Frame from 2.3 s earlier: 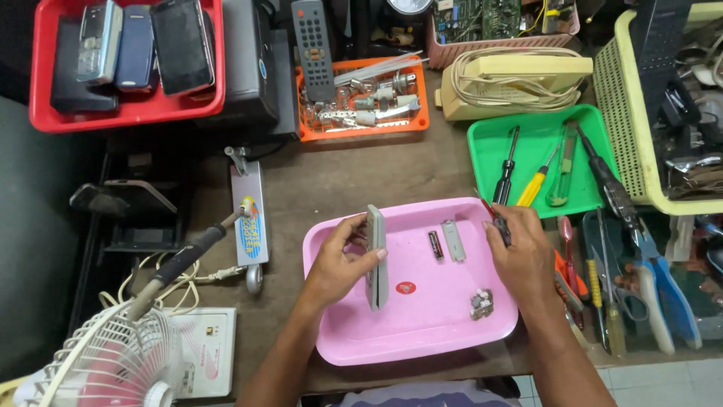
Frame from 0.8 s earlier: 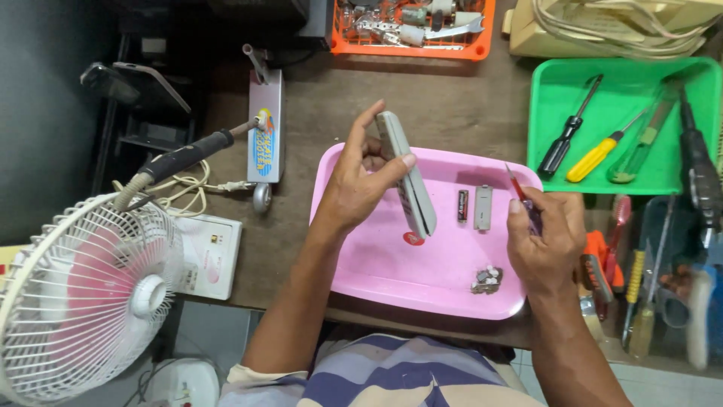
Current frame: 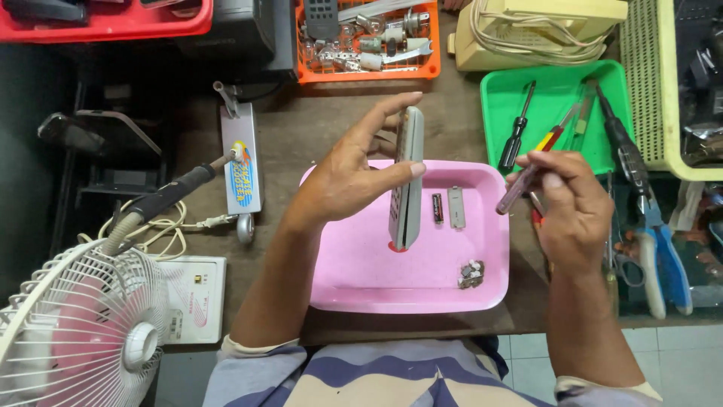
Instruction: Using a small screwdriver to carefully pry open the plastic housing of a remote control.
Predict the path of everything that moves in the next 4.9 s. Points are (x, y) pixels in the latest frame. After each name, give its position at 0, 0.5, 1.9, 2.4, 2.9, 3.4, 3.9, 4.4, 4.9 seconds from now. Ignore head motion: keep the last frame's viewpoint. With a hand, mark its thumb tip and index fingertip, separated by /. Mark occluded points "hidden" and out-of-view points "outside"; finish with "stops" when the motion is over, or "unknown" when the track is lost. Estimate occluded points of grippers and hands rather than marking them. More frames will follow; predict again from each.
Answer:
grey remote control: (408, 181) (400, 192) (407, 218) (406, 219) (404, 215) (404, 206) (406, 201) (397, 172) (391, 170)
clear and red tester screwdriver: (533, 165) (619, 187) (557, 225) (554, 220) (538, 221) (535, 192) (533, 176) (574, 223) (456, 196)
left hand: (418, 167)/(418, 96) (419, 168)/(425, 113) (434, 194)/(436, 139) (433, 196)/(435, 143) (433, 194)/(437, 141) (430, 184)/(431, 133) (428, 176)/(423, 122) (421, 160)/(388, 82) (400, 137)/(372, 76)
right hand: (551, 172)/(534, 156) (587, 191)/(571, 163) (513, 211)/(522, 192) (507, 211)/(515, 190) (490, 213)/(500, 192) (489, 188)/(503, 170) (490, 168)/(506, 155) (525, 199)/(544, 189) (419, 222)/(434, 176)

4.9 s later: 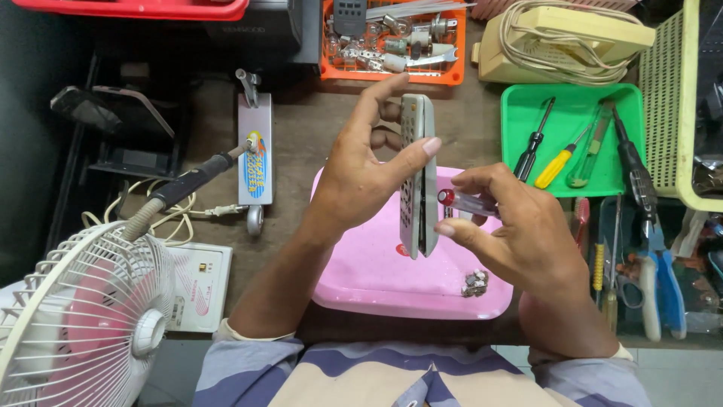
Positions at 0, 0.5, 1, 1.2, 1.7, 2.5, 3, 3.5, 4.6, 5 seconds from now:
grey remote control: (419, 176) (409, 171) (409, 165) (427, 155) (464, 179) (448, 165) (460, 179) (475, 207) (477, 251) (473, 231)
clear and red tester screwdriver: (479, 207) (461, 211) (454, 204) (475, 197) (530, 194) (503, 184) (628, 208) (605, 275) (587, 333) (568, 301)
left hand: (433, 144)/(409, 79) (428, 139)/(397, 81) (435, 138)/(390, 72) (415, 125)/(389, 68) (428, 158)/(452, 123) (455, 169)/(425, 82) (471, 188)/(453, 93) (487, 208)/(485, 118) (501, 244)/(508, 164) (489, 225)/(498, 155)
right hand: (440, 229)/(458, 185) (419, 231)/(441, 166) (426, 217)/(436, 156) (454, 207)/(454, 143) (509, 211)/(481, 158) (474, 194)/(468, 153) (610, 197)/(599, 178) (579, 260)/(613, 248) (556, 318)/(567, 303) (531, 291)/(552, 273)

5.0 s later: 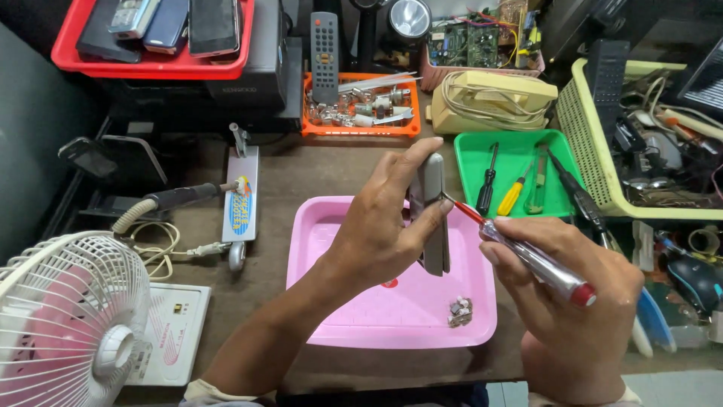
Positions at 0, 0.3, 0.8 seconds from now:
grey remote control: (433, 213) (426, 204) (424, 196)
clear and red tester screwdriver: (520, 249) (503, 251) (493, 241)
left hand: (446, 206)/(441, 142) (435, 199)/(431, 134) (430, 188)/(427, 126)
right hand: (487, 247)/(501, 228) (474, 255)/(477, 232) (476, 256)/(473, 222)

